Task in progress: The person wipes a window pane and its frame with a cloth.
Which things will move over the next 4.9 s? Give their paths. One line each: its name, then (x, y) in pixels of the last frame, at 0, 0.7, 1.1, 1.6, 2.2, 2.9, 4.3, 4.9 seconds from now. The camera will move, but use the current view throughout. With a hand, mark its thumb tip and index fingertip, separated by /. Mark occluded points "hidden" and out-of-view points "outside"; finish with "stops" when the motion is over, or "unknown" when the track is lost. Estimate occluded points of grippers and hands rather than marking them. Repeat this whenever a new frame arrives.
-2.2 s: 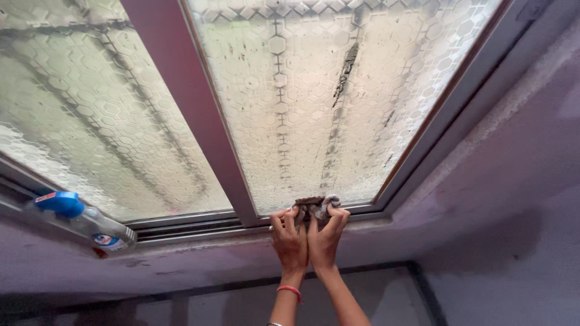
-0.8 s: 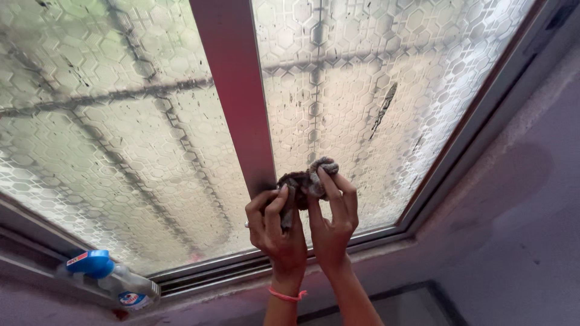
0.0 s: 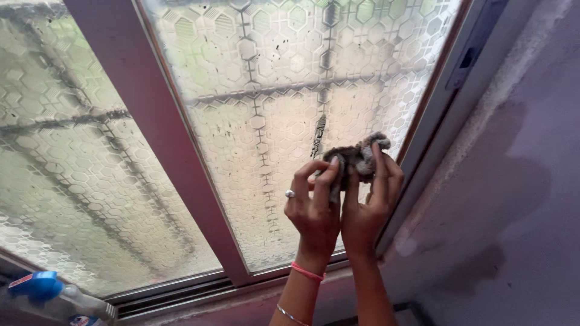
grey-brown cleaning cloth: (354, 161) (379, 197) (327, 211) (240, 218) (216, 174) (234, 159) (377, 58) (197, 71)
left hand: (333, 174)/(334, 160) (363, 202)/(362, 196) (313, 225)/(310, 215) (238, 235)/(228, 228) (214, 199)/(203, 187) (227, 189)/(217, 169) (346, 92)/(356, 60) (205, 117)/(178, 88)
right hand: (352, 169)/(375, 146) (374, 203)/(392, 187) (329, 219)/(340, 201) (249, 230)/(243, 214) (232, 185)/(219, 164) (245, 175)/(241, 150) (384, 78)/(398, 34) (218, 102)/(192, 42)

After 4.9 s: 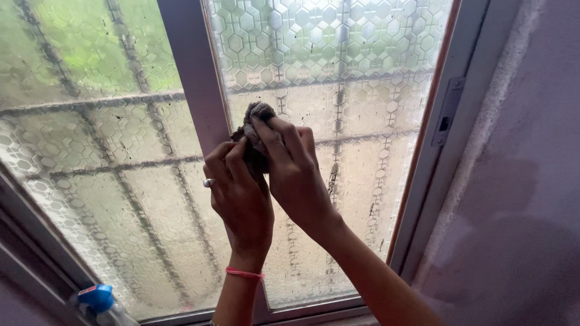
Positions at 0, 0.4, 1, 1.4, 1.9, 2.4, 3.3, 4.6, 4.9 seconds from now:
grey-brown cleaning cloth: (255, 132) (277, 100) (396, 101) (418, 123) (403, 88) (295, 85) (324, 50) outside (217, 3)
left hand: (255, 160)/(243, 142) (273, 123)/(266, 108) (383, 115)/(379, 104) (408, 143)/(405, 121) (381, 121)/(390, 93) (290, 119)/(286, 100) (315, 84)/(311, 54) (279, 32)/(277, 5) (226, 50)/(207, 37)
right hand: (265, 151)/(255, 117) (288, 121)/(283, 84) (388, 121)/(408, 87) (416, 138)/(431, 112) (398, 101)/(418, 70) (299, 107)/(300, 66) (321, 66)/(335, 25) (293, 16)/outside (226, 31)/outside

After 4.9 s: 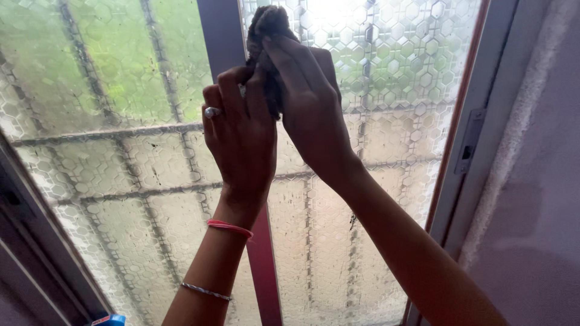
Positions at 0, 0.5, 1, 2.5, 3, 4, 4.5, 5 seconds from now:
grey-brown cleaning cloth: (266, 47) (276, 35) (365, 5) outside outside outside outside outside
left hand: (268, 86)/(255, 76) (268, 67)/(266, 61) (346, 31)/(354, 9) outside outside outside outside outside
right hand: (271, 70)/(269, 37) (284, 52)/(284, 9) (364, 23)/outside outside outside outside outside outside

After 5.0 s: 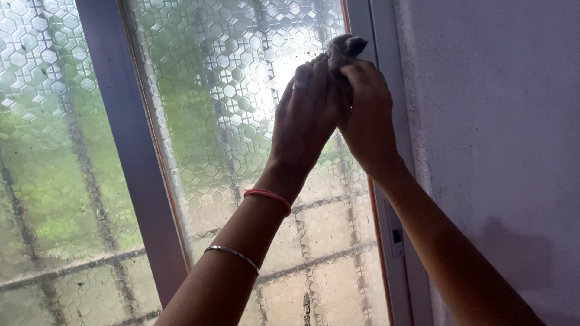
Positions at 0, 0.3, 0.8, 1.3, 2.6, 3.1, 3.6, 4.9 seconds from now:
grey-brown cleaning cloth: (342, 56) (344, 42) outside outside outside outside hidden (341, 87)
left hand: (324, 84)/(328, 66) (321, 76)/(325, 64) (298, 30)/(300, 20) (200, 50)/(191, 17) outside outside outside/(305, 0) (331, 133)/(340, 101)
right hand: (332, 83)/(338, 68) (338, 71)/(341, 54) (311, 27)/(311, 6) (212, 36)/(198, 10) outside outside outside/(333, 8) (349, 112)/(348, 93)

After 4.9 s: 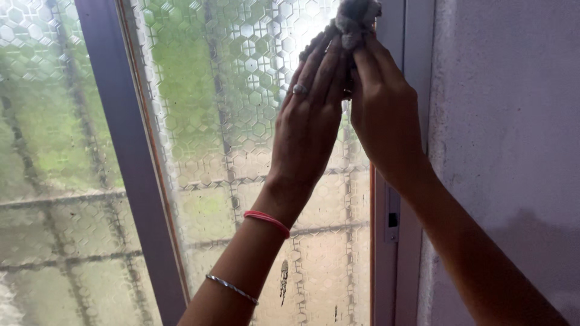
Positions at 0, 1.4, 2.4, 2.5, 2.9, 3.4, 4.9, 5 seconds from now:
grey-brown cleaning cloth: (346, 32) (193, 137) (128, 62) (138, 60) (134, 57) outside outside outside
left hand: (331, 90)/(342, 50) (207, 200)/(194, 170) (117, 101)/(66, 52) (118, 97)/(61, 51) (114, 99)/(53, 56) (113, 0)/outside (110, 20)/outside (110, 28)/outside
right hand: (353, 64)/(354, 40) (189, 170)/(188, 148) (102, 17)/outside (113, 3)/(122, 4) (114, 7)/(115, 4) (120, 6)/outside outside (134, 4)/outside

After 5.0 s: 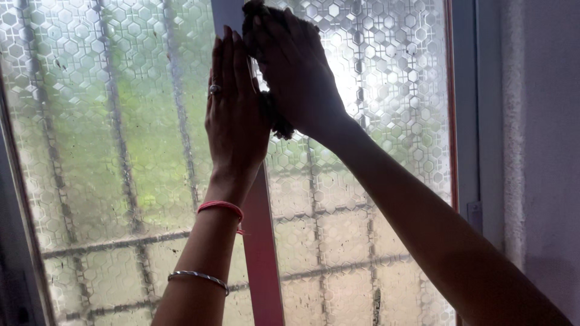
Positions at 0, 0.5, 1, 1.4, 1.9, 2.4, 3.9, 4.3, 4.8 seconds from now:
grey-brown cleaning cloth: (276, 59) (324, 80) (418, 80) (394, 76) (298, 99) (292, 141) (432, 116) (328, 155) (304, 207)
left hand: (250, 84)/(236, 37) (246, 120)/(245, 56) (245, 115)/(246, 66) (254, 111)/(247, 60) (249, 115)/(242, 68) (256, 124)/(236, 86) (280, 184)/(265, 145) (280, 205)/(267, 169) (301, 245)/(269, 192)
right hand: (268, 65)/(256, 23) (317, 93)/(318, 46) (406, 70)/(419, 35) (377, 68)/(396, 31) (265, 106)/(260, 87) (273, 159)/(257, 137) (418, 126)/(427, 93) (307, 167)/(302, 139) (287, 234)/(278, 202)

